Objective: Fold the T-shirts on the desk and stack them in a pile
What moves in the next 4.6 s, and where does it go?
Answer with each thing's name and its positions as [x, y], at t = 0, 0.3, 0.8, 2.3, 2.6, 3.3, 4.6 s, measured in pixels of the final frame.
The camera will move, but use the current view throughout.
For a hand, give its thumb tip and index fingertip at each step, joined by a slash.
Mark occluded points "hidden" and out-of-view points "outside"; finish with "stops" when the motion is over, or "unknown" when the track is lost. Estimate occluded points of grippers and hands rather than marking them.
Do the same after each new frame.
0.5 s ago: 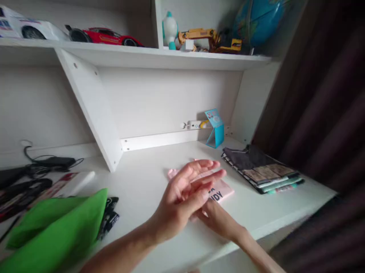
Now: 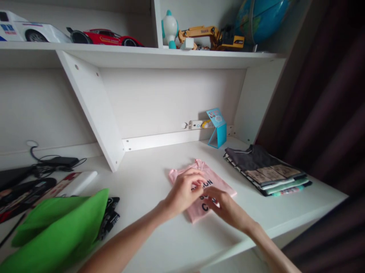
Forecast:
pink T-shirt with black lettering: [206, 190] [201, 190] [217, 177] hidden [261, 166] stops
green T-shirt with beer mug print: [62, 230] [62, 230] [62, 230] hidden hidden [172, 172] [195, 185]
left hand: [200, 185]/[205, 186] [174, 177]/[174, 174] [193, 174]/[195, 168] unknown
right hand: [211, 194]/[206, 193] [223, 184]/[223, 183] [232, 171]/[230, 172] unknown

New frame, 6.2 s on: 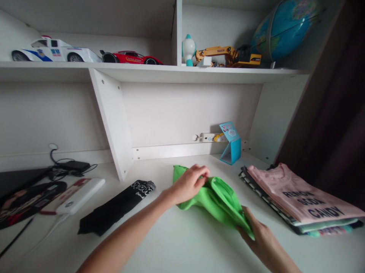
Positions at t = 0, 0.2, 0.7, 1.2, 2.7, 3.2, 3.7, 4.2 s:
green T-shirt with beer mug print: [214, 197] [209, 183] [195, 168] [220, 218] [203, 196] [192, 203] stops
left hand: [205, 182]/[209, 183] [196, 179]/[194, 172] [161, 132]/[168, 125] [173, 153]/[176, 148] [176, 195]/[179, 185] [170, 175]/[168, 170] [169, 178]/[165, 170] unknown
right hand: [239, 226]/[234, 209] [251, 178]/[249, 176] [269, 151]/[273, 149] [252, 127]/[252, 128] [203, 219]/[200, 201] [211, 217]/[205, 205] [208, 171]/[211, 166] [183, 211]/[179, 194]

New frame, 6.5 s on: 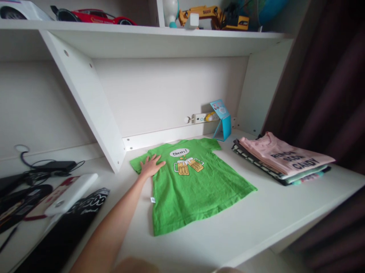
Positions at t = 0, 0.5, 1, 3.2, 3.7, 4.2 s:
green T-shirt with beer mug print: [191, 180] [191, 180] [191, 180] [202, 183] [201, 187] [203, 191]

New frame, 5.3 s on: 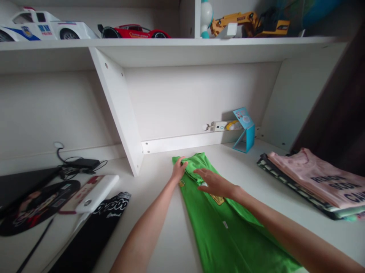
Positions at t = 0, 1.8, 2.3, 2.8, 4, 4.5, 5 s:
green T-shirt with beer mug print: [222, 215] [220, 207] [212, 197] [208, 195] [220, 215] [221, 218] [230, 222]
right hand: [202, 188]/[196, 174] [257, 203]/[249, 199] [202, 155]/[202, 154] [200, 154]/[201, 152] [248, 247]/[232, 211] outside/[266, 251] unknown

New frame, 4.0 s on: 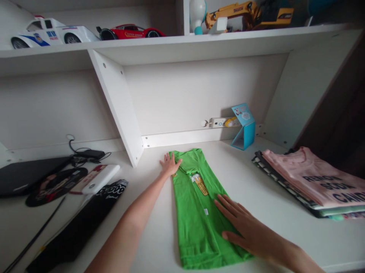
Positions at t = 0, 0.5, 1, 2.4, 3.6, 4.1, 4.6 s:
green T-shirt with beer mug print: [202, 205] [203, 208] [208, 211] [207, 144] [211, 184] [216, 187] [216, 187]
left hand: [183, 160]/[173, 154] [199, 269]/[202, 237] [184, 240]/[182, 243] [182, 138]/[182, 131] [196, 179]/[197, 178] stops
right hand: [222, 233]/[214, 202] outside/[237, 238] unknown

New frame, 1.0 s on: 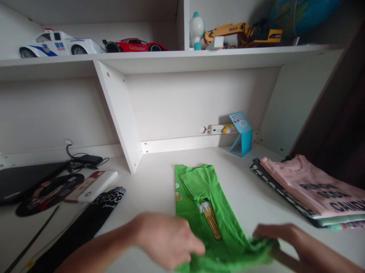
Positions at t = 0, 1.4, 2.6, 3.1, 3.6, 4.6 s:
green T-shirt with beer mug print: [208, 220] [207, 151] [211, 192] [216, 195] [216, 195] [212, 193]
left hand: [184, 252]/[183, 255] [182, 145]/[182, 137] [196, 187]/[197, 186] [194, 185]/[196, 183] [195, 185]/[196, 183] [196, 190]/[194, 182]

